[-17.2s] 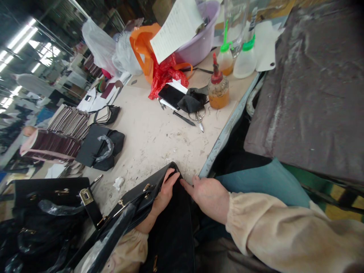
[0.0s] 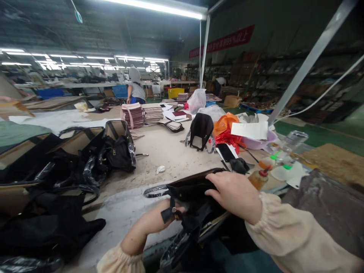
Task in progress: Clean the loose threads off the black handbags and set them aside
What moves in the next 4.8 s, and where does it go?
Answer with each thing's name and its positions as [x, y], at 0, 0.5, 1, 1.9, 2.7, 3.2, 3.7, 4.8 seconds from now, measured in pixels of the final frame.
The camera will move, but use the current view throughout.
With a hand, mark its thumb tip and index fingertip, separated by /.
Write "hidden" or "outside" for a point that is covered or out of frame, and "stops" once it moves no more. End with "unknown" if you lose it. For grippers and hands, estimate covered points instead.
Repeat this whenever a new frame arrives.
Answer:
right hand: [208, 189]/[209, 182] [207, 178]/[213, 182] [196, 191]/[194, 185] [185, 190]/[178, 188] [185, 186]/[184, 184] [184, 184]/[186, 188] [186, 182]/[190, 188] [187, 181]/[186, 186]

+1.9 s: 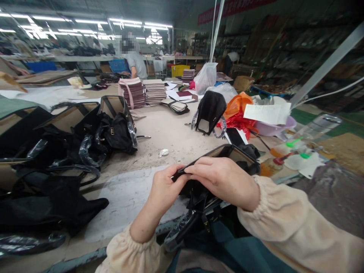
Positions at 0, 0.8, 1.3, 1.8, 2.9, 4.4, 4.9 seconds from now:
right hand: [194, 177]/[186, 174] [194, 171]/[193, 170] [193, 169]/[195, 174] [195, 168]/[199, 174] [196, 166]/[195, 172] [205, 162]/[207, 167] [206, 161]/[208, 165]

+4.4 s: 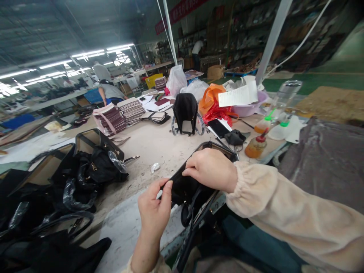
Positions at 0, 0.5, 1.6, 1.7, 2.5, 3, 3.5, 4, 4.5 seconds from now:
left hand: [170, 184]/[170, 182] [173, 184]/[172, 183] [174, 181]/[173, 178] [174, 181]/[173, 178] [176, 180]/[176, 180] [180, 172]/[179, 176] [180, 173]/[178, 179] stops
right hand: [183, 170]/[190, 172] [185, 168]/[191, 170] [185, 167]/[191, 169] [185, 166]/[191, 169] [185, 165]/[192, 167] [192, 164]/[197, 166] [193, 158]/[198, 159] [193, 158]/[199, 159] [193, 158]/[195, 151]

